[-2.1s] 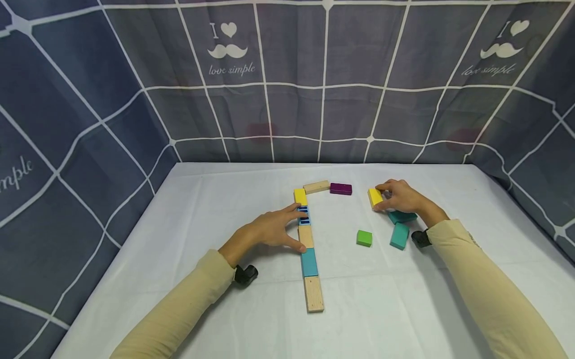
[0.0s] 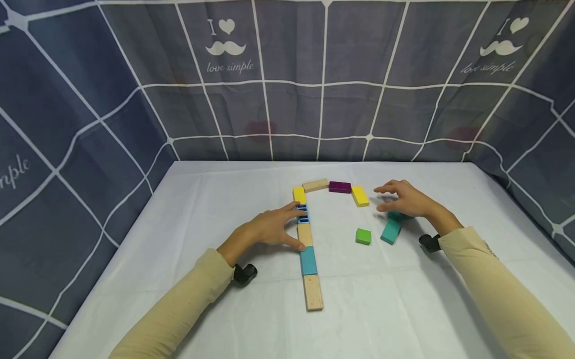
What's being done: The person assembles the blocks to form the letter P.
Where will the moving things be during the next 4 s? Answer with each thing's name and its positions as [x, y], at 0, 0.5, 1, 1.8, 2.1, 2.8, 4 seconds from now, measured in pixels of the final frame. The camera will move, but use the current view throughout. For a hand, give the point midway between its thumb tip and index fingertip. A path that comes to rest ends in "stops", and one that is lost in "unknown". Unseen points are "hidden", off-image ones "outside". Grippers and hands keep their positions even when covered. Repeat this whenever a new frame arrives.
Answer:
teal rectangular block: [400, 215] [400, 215] [402, 213] [364, 214] [357, 216] stops
right hand: [376, 200] [400, 213] [400, 217] [363, 218] [356, 220] [354, 216] [385, 227]

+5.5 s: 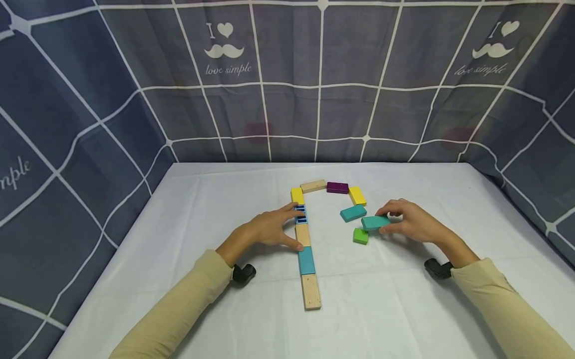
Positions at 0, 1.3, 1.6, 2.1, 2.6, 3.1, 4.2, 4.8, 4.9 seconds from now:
teal rectangular block: [376, 222] [331, 214] stops
small green block: [360, 236] [360, 236] [360, 236] [360, 236] [360, 236] [360, 236] [361, 236] [328, 218] [321, 216]
right hand: [377, 225] [332, 215] [332, 216] [331, 216] [331, 217] [332, 216] [358, 240] [323, 222] [317, 221]

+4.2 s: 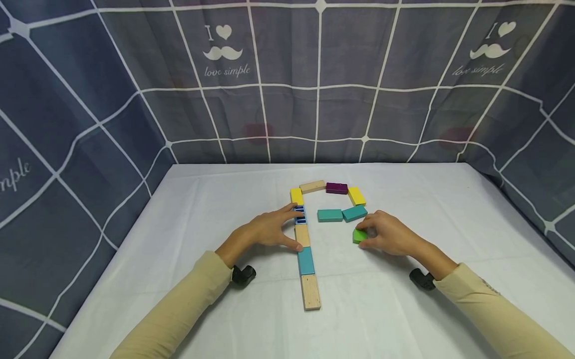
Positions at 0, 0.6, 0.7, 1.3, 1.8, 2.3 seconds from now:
small green block: [360, 236] [327, 218] [320, 216] [312, 213] stops
right hand: [357, 240] [322, 222] [316, 221] [307, 216] stops

